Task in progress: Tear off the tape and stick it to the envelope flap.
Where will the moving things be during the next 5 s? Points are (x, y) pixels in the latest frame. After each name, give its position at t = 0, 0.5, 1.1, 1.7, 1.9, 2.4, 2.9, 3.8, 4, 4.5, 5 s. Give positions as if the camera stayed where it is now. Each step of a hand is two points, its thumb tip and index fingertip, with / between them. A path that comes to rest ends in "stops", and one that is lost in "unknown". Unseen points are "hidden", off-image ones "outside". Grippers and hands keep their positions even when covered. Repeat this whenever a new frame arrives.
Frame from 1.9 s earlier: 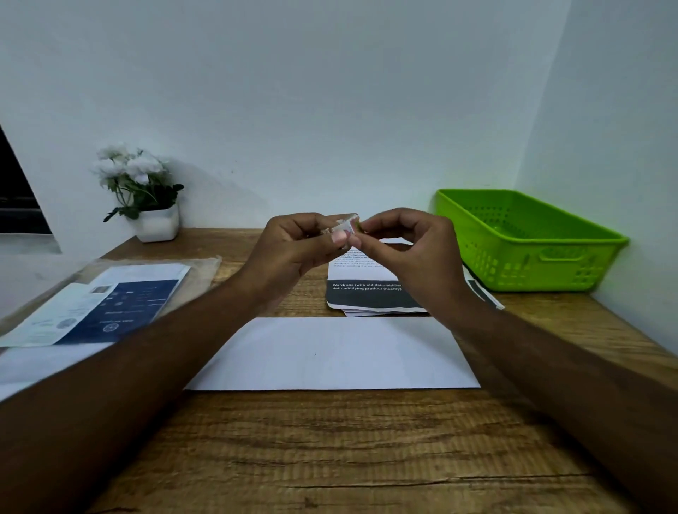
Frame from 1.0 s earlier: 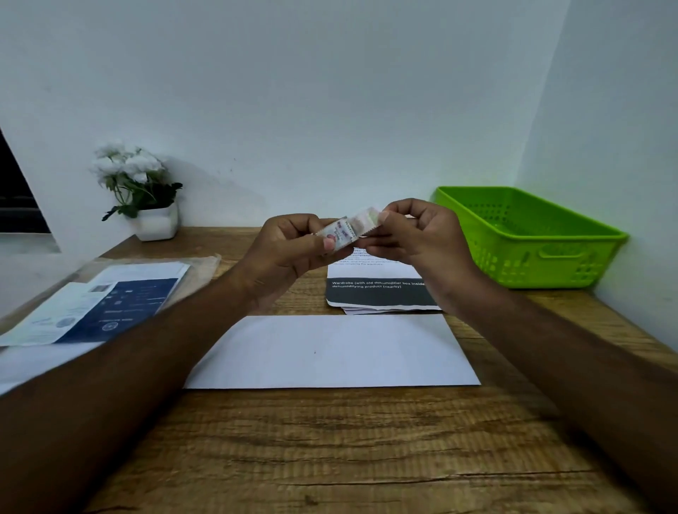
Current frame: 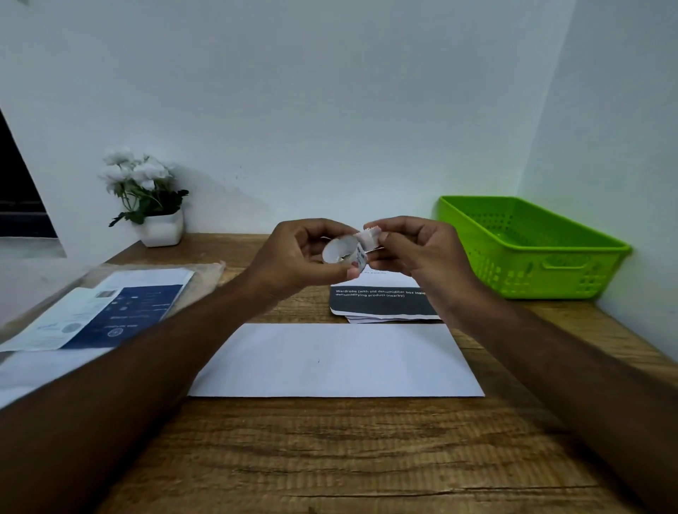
small roll of stamp stickers: (344, 251) (342, 262) (343, 262) (351, 258) (353, 262) (352, 264) (352, 259) (225, 254) (228, 257) (221, 249) (221, 249)
pink and green stamp sticker: hidden hidden hidden hidden hidden hidden (371, 253) (358, 265) (358, 269) (358, 269) (359, 259)
left hand: (357, 276)/(356, 237) (362, 289)/(352, 243) (357, 286)/(346, 236) (361, 284)/(357, 234) (362, 288)/(365, 238) (355, 289)/(362, 243) (353, 279)/(355, 240) (228, 259)/(234, 233) (224, 262)/(240, 242) (322, 235)/(311, 245) (351, 260)/(350, 270)
right hand: (381, 236)/(367, 228) (378, 238)/(361, 248) (367, 242)/(356, 234) (373, 263)/(366, 238) (373, 268)/(369, 244) (373, 266)/(367, 247) (381, 258)/(383, 255) (358, 267)/(371, 257) (356, 270)/(359, 263) (360, 270)/(360, 262) (372, 255)/(367, 249)

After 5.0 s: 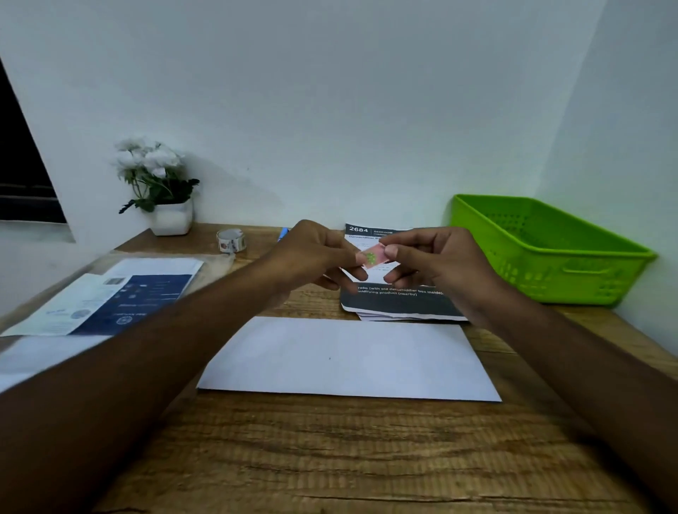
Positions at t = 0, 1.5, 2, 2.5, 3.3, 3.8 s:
pink and green stamp sticker: (373, 255) (382, 253) (379, 244) (377, 244) (461, 319) (466, 321)
plain white envelope: (350, 358) (350, 358) (350, 358) (350, 358) (363, 369) (356, 387)
left hand: (365, 256)/(364, 266) (377, 246)/(384, 238) (365, 229)/(373, 218) (366, 231)/(370, 217) (420, 343)/(406, 326) (435, 361)/(420, 330)
right hand: (387, 252)/(382, 245) (388, 246)/(383, 243) (390, 262)/(382, 239) (391, 248)/(386, 242) (469, 312)/(460, 312) (466, 316)/(459, 318)

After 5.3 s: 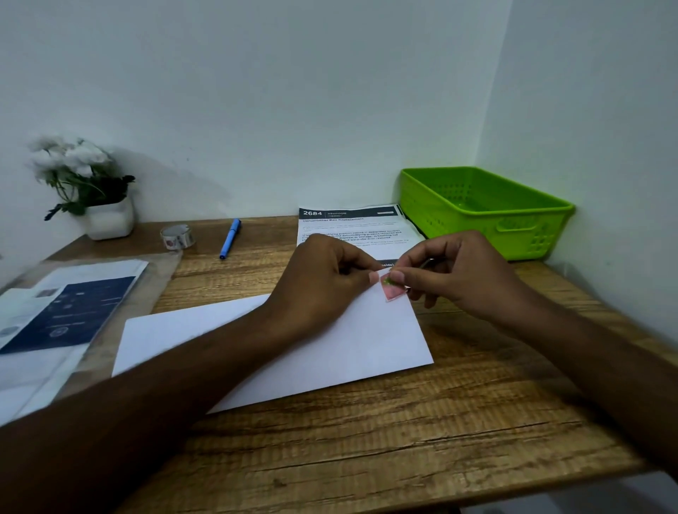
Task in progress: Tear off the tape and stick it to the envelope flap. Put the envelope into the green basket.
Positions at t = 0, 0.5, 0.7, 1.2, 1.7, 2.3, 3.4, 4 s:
pink and green stamp sticker: (392, 287) (391, 284) (390, 288) (387, 271) (385, 272) (383, 267) (452, 190) (500, 203)
plain white envelope: (302, 352) (303, 352) (303, 353) (300, 348) (300, 348) (298, 348) (360, 184) (433, 146)
left hand: (375, 272)/(385, 272) (379, 270)/(387, 272) (386, 271)/(386, 274) (378, 260)/(378, 262) (374, 257)/(378, 263) (381, 259)/(377, 251) (376, 216)/(380, 233) (417, 198)/(413, 185)
right hand: (391, 277)/(393, 276) (387, 272)/(391, 276) (382, 273)/(389, 277) (385, 283)/(391, 273) (387, 275)/(375, 275) (383, 285)/(374, 280) (435, 209)/(439, 180) (489, 182)/(480, 168)

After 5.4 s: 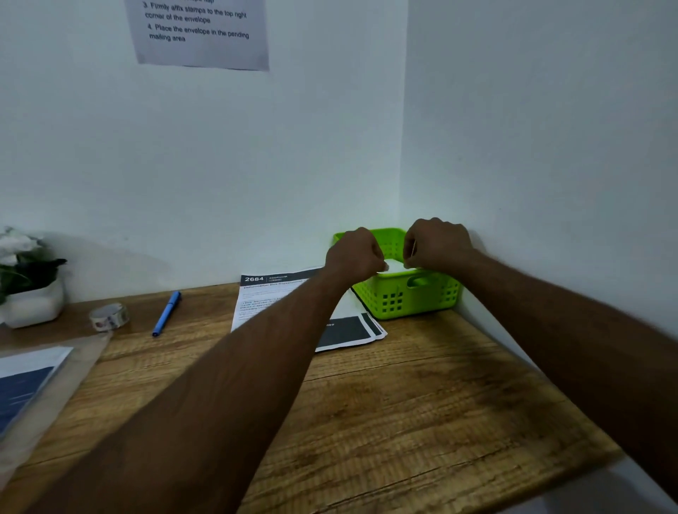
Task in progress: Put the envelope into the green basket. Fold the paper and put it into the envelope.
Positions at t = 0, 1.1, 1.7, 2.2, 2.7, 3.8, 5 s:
plain white envelope: (393, 266) (380, 270) (380, 270) (380, 270) hidden hidden hidden
printed paper sheet numbered 2684: (281, 302) (281, 302) (269, 314) (239, 378) (202, 460) (272, 407) (267, 420)
left hand: (386, 269)/(381, 265) (278, 316)/(273, 318) (243, 363)/(244, 353) (167, 455)/(185, 432) outside/(150, 500) (189, 359)/(184, 345) (205, 387)/(198, 352)
right hand: (410, 265)/(409, 258) (279, 351)/(280, 336) (288, 332)/(279, 331) (311, 436)/(303, 425) outside/(275, 504) (291, 346)/(305, 279) (291, 377)/(269, 325)

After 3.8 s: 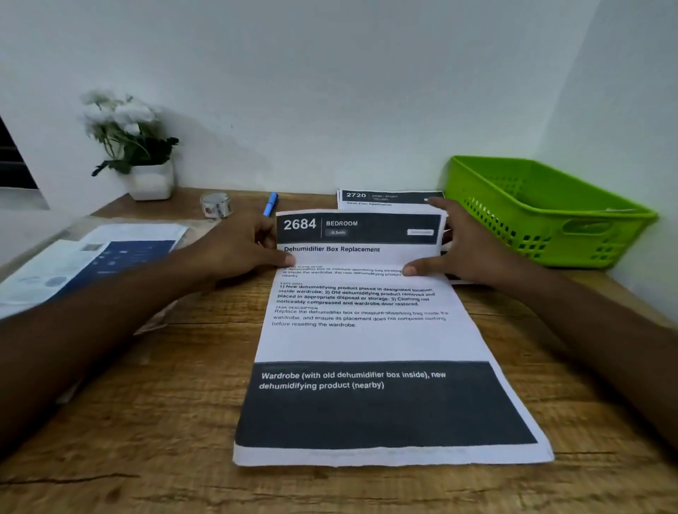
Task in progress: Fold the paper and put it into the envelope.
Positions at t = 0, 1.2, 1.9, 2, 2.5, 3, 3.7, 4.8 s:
printed paper sheet numbered 2684: (376, 329) (380, 341) (358, 308) (358, 309) (361, 335) (360, 341) (358, 292) (339, 321)
left hand: (298, 261)/(292, 247) (317, 293)/(308, 257) (294, 233)/(289, 222) (302, 235)/(290, 227) (312, 294)/(295, 282) (301, 338)/(313, 291) (305, 288)/(282, 269) (292, 350)/(338, 295)
right hand: (403, 272)/(424, 201) (412, 305)/(387, 244) (411, 261)/(408, 240) (412, 264)/(407, 245) (421, 322)/(397, 297) (410, 337)/(372, 281) (418, 275)/(392, 260) (344, 339)/(324, 302)

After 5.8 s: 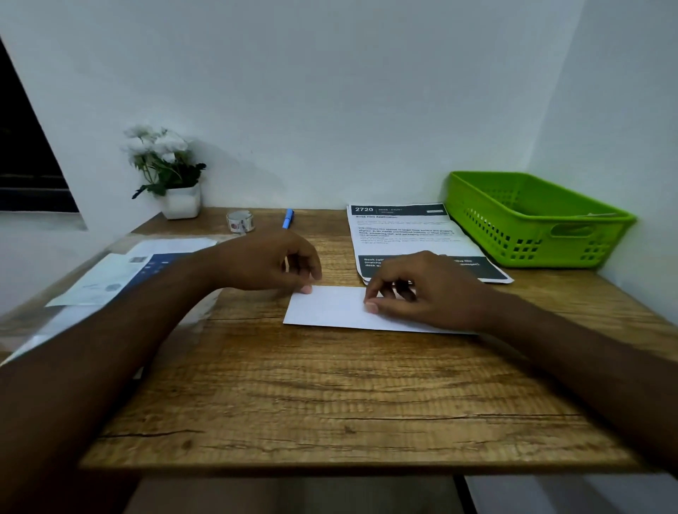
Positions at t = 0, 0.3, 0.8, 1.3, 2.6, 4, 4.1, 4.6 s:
printed paper sheet numbered 2684: (358, 309) (356, 311) (345, 320) (385, 310) stops
white envelope with yellow flap strip: hidden hidden hidden (68, 359) (47, 355) (281, 222) (295, 228) (307, 245)
left hand: (314, 288)/(323, 277) (329, 288)/(336, 280) (320, 319)/(321, 304) (34, 322)/(34, 308) outside (308, 161)/(315, 169) (320, 173)/(324, 179) (351, 253)/(342, 198)
right hand: (366, 302)/(367, 300) (364, 301)/(363, 299) (342, 307)/(336, 305) (158, 351)/(159, 338) (69, 350)/(84, 354) (377, 199)/(363, 196) (388, 209)/(375, 204) (368, 234)/(368, 231)

